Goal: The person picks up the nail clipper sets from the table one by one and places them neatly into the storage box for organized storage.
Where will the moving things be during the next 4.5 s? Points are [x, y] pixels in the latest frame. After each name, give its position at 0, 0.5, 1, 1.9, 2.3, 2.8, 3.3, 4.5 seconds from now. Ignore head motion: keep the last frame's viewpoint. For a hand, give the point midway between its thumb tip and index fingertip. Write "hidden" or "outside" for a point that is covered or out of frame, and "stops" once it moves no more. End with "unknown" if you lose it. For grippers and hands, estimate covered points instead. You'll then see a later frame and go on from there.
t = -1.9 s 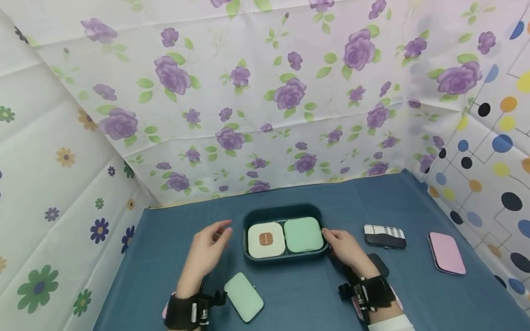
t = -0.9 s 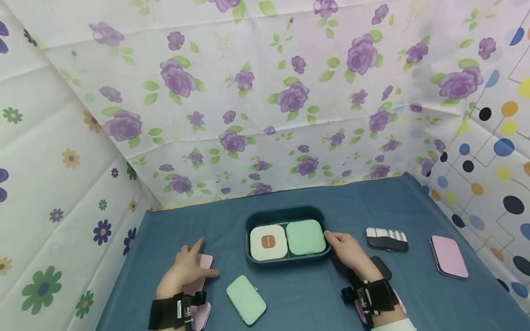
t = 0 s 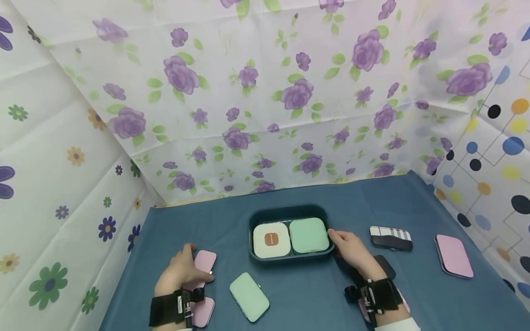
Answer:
pink nail clipper case: [200, 268] [200, 267] [198, 261] [197, 259] [197, 260] [197, 261] [199, 254] [240, 232]
left hand: [203, 259] [202, 264] [201, 258] [200, 257] [199, 257] [201, 258] [203, 252] [242, 227]

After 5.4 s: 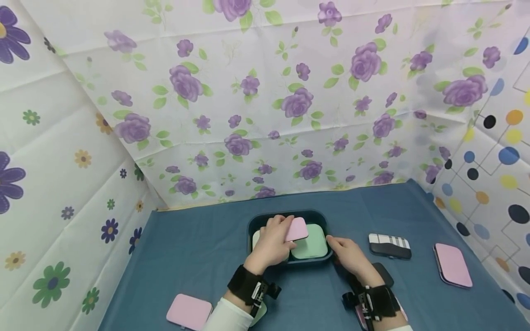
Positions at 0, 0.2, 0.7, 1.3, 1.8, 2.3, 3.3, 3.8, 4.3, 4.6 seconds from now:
pink nail clipper case: [292, 230] [296, 230] [302, 232] [309, 233] [310, 229] stops
left hand: [291, 227] [295, 227] [303, 229] [309, 229] [309, 226] [307, 224] stops

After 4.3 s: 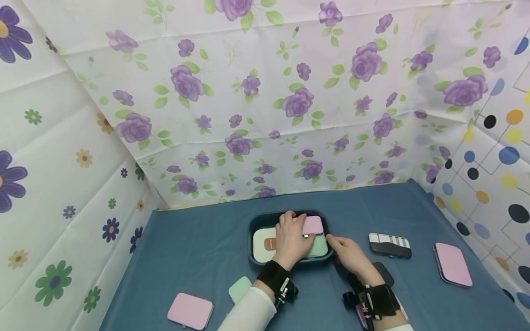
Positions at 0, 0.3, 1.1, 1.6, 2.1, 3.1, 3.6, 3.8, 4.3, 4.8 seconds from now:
slim mint green nail clipper case: [240, 291] [240, 291] [240, 291] [240, 291] [240, 291] [248, 299] stops
left hand: [306, 222] [306, 221] [301, 220] [273, 225] [245, 237] [248, 295] [248, 298] [248, 297] [251, 300] [252, 302]

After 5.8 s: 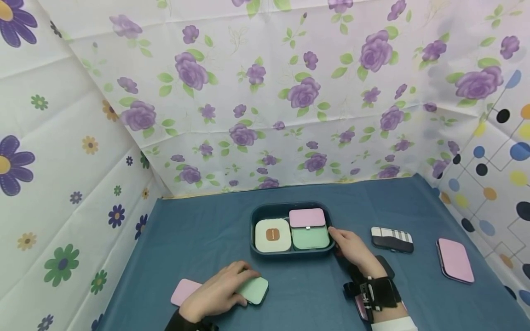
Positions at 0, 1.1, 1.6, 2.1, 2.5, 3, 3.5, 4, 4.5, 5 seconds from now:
slim mint green nail clipper case: [250, 288] [255, 264] [268, 247] [273, 226] [274, 218] stops
left hand: [253, 286] [258, 262] [268, 246] [274, 224] [272, 215] stops

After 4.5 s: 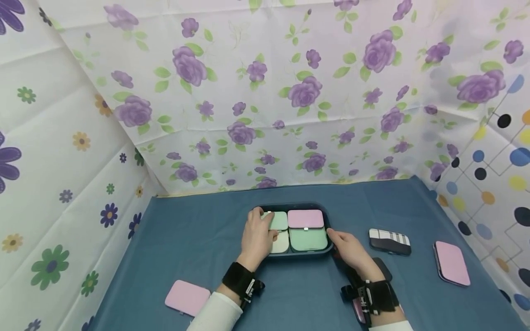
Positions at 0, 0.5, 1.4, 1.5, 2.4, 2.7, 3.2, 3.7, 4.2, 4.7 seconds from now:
left hand: [272, 219] [272, 219] [254, 220] [247, 225] [208, 274] [206, 278] [205, 287] [202, 293] [198, 298] [197, 300]

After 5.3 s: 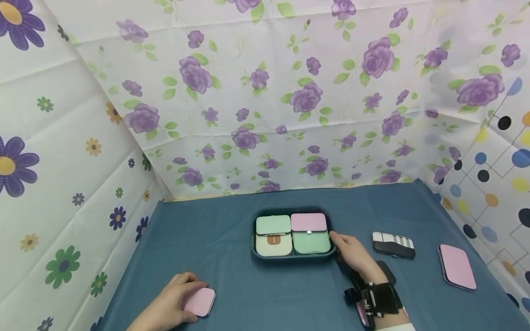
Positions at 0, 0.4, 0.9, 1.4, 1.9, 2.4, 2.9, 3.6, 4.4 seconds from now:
pink nail clipper case: [195, 300] [199, 294] [211, 283] [233, 256] [273, 237] [285, 232] [280, 236] [283, 241] [277, 237]
left hand: [203, 300] [208, 294] [218, 278] [235, 252] [270, 230] [283, 231] [280, 236] [284, 242] [292, 245]

